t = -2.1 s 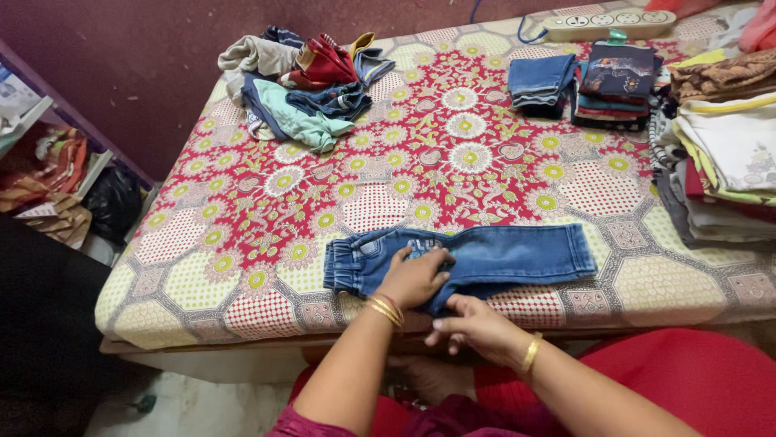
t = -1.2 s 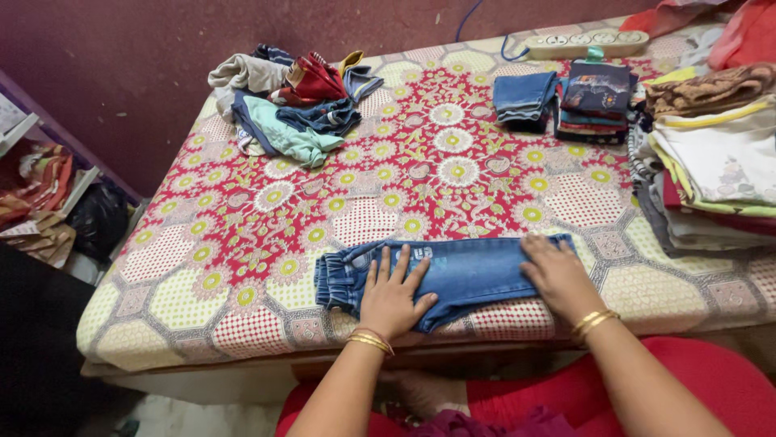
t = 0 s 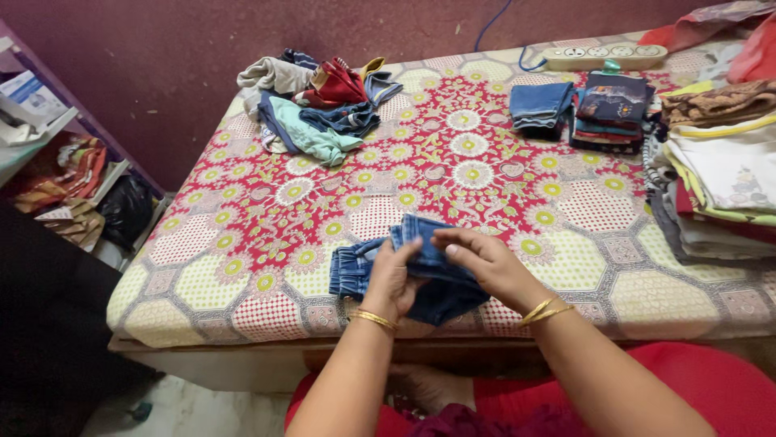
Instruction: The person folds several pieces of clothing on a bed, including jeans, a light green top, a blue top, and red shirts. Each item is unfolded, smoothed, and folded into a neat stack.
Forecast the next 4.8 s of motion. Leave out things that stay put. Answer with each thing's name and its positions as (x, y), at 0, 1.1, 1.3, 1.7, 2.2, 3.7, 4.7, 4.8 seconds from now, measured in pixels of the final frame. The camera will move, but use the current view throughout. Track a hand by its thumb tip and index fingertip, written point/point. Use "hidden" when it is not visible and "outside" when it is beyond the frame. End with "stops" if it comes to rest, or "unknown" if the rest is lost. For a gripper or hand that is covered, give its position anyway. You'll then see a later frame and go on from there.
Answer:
blue jeans with elastic waistband: (430, 273) (391, 277) (386, 277) (382, 275) (458, 232) (527, 93) (538, 87) (538, 87)
left hand: (416, 242)/(410, 235) (384, 265)/(380, 241) (376, 272)/(366, 245) (354, 266)/(344, 265) (471, 193)/(452, 151) (426, 213)/(412, 185) (356, 136)/(355, 115) (353, 134)/(352, 120)
right hand: (450, 251)/(438, 238) (405, 295)/(401, 265) (403, 298)/(401, 263) (415, 289)/(420, 250) (478, 204)/(457, 142) (510, 117)/(522, 108) (429, 169)/(434, 159) (429, 168)/(434, 157)

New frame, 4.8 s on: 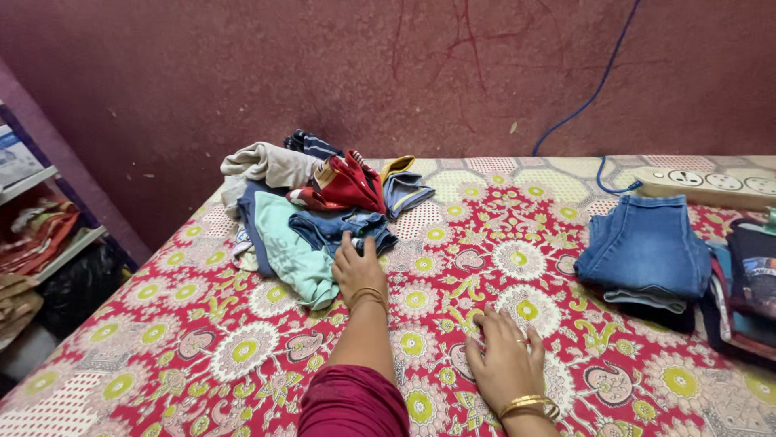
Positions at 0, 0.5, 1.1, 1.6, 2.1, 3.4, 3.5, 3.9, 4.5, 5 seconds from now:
denim shorts with brown waist patch: (342, 231) (369, 257) outside hidden hidden hidden hidden hidden hidden outside
left hand: (367, 255)/(369, 237) (402, 299)/(388, 289) outside outside unknown
right hand: (471, 338)/(480, 317) (471, 339)/(477, 323) outside outside unknown

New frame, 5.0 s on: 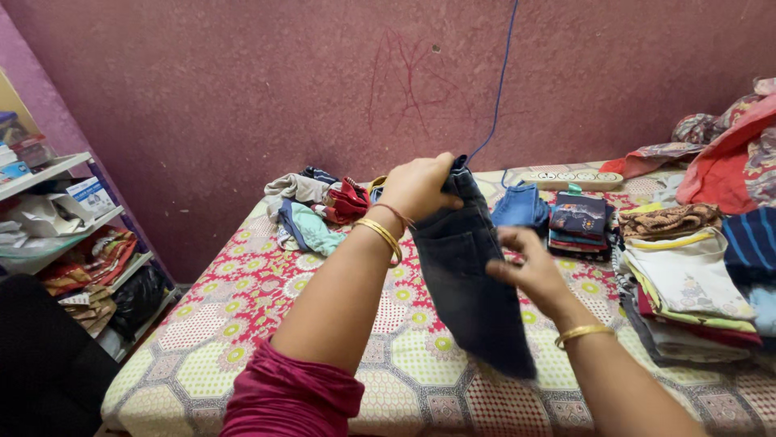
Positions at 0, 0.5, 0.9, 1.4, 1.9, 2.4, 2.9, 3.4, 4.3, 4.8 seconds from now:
denim shorts with brown waist patch: (469, 267) (467, 259) (469, 342) (470, 362) (464, 357) (467, 362) (468, 362) (467, 365) stops
left hand: (459, 204)/(447, 170) (411, 201)/(406, 173) (379, 325)/(373, 329) (477, 388)/(470, 363) (460, 355)/(459, 354) (473, 376)/(478, 361) (481, 379)/(479, 360) (487, 387)/(483, 354) (459, 372)/(447, 342) (432, 339)/(429, 331)
right hand: (489, 268)/(497, 234) (525, 303)/(518, 295) (547, 309)/(545, 307) (529, 356)/(525, 356) (465, 376)/(474, 367) (476, 418)/(482, 413) (552, 378)/(551, 369) (571, 366)/(574, 367) (520, 369)/(528, 342) (545, 363)/(559, 358)

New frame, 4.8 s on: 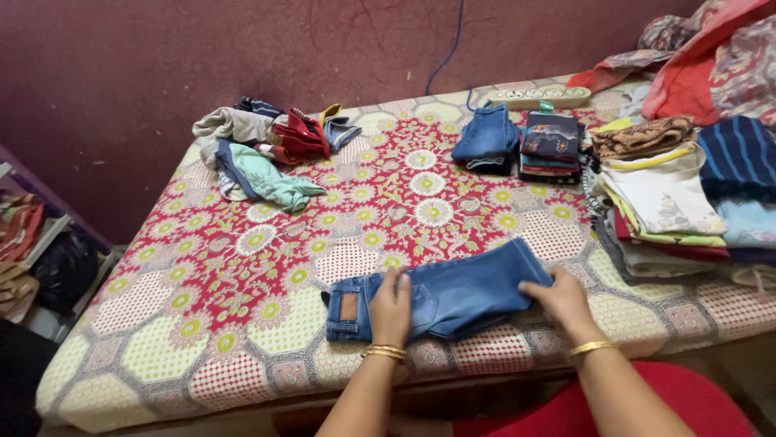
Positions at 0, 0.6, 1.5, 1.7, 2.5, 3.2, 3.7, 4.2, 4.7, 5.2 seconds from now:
denim shorts with brown waist patch: (439, 296) (408, 282) (387, 297) (381, 303) (437, 262) (478, 126) (501, 116) stops
light green top: (273, 178) (273, 178) (273, 178) (273, 178) (273, 178) (273, 178) (273, 178) (273, 178) (272, 173) (328, 218)
left hand: (407, 273)/(403, 264) (403, 263)/(379, 216) (350, 301)/(346, 276) (351, 307)/(318, 289) (408, 237)/(421, 230) (412, 248)/(392, 227) (407, 253)/(390, 227) (389, 229)/(375, 216) (315, 213)/(298, 199) (356, 261)/(346, 261)
right hand: (521, 283)/(533, 276) (384, 347)/(379, 324) (407, 354)/(413, 345) (396, 297)/(398, 287) (425, 229)/(423, 242) (494, 129)/(495, 111) (501, 152)/(500, 132) (401, 233)/(402, 216) (400, 226)/(398, 220) (403, 250)/(405, 227)

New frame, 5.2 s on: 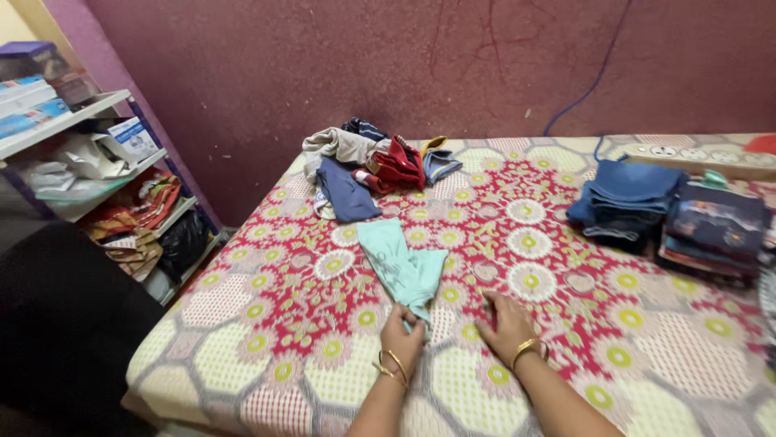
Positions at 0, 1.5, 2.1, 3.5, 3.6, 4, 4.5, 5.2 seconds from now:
light green top: (403, 267) (523, 322) (494, 347) (512, 321) (511, 328) (513, 375) (508, 338) (511, 341)
left hand: (423, 321)/(413, 318) (440, 319)/(444, 317) (413, 396)/(408, 370) (424, 354)/(427, 341) (424, 383)/(426, 360) outside/(407, 415) (390, 317)/(387, 307) (404, 355)/(399, 342)
right hand: (478, 322)/(486, 295) (540, 248)/(548, 205) outside/(594, 421) (654, 408)/(645, 393) (649, 419)/(641, 404) outside (627, 359)/(635, 344) (632, 403)/(633, 379)

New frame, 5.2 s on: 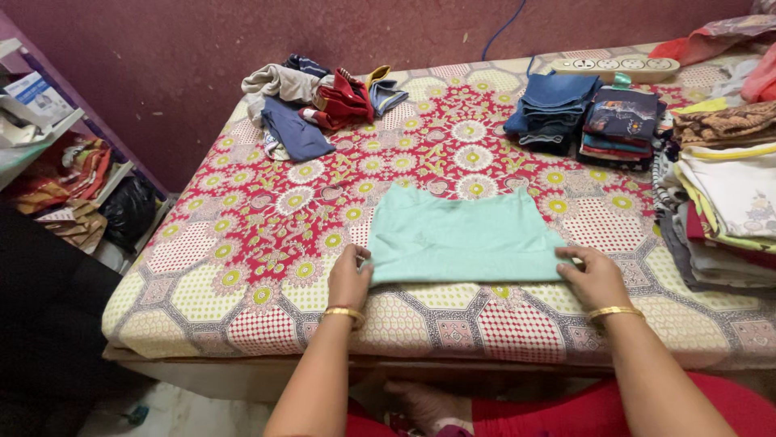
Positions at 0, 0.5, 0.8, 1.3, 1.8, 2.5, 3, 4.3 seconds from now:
light green top: (461, 239) (464, 259) (463, 261) (465, 261) (464, 260) (464, 264) (463, 269) (475, 279)
left hand: (371, 265)/(365, 256) (447, 288)/(442, 271) (414, 304)/(387, 274) (406, 273)/(404, 244) (410, 297)/(405, 294) (401, 224)/(378, 208) (390, 220)/(386, 209) (385, 266)/(377, 256)
right hand: (558, 269)/(559, 251) (503, 287)/(504, 266) (502, 309)/(512, 269) (535, 297)/(549, 263) (534, 294)/(548, 262) (514, 229)/(522, 205) (524, 228)/(532, 213) (570, 260)/(561, 258)

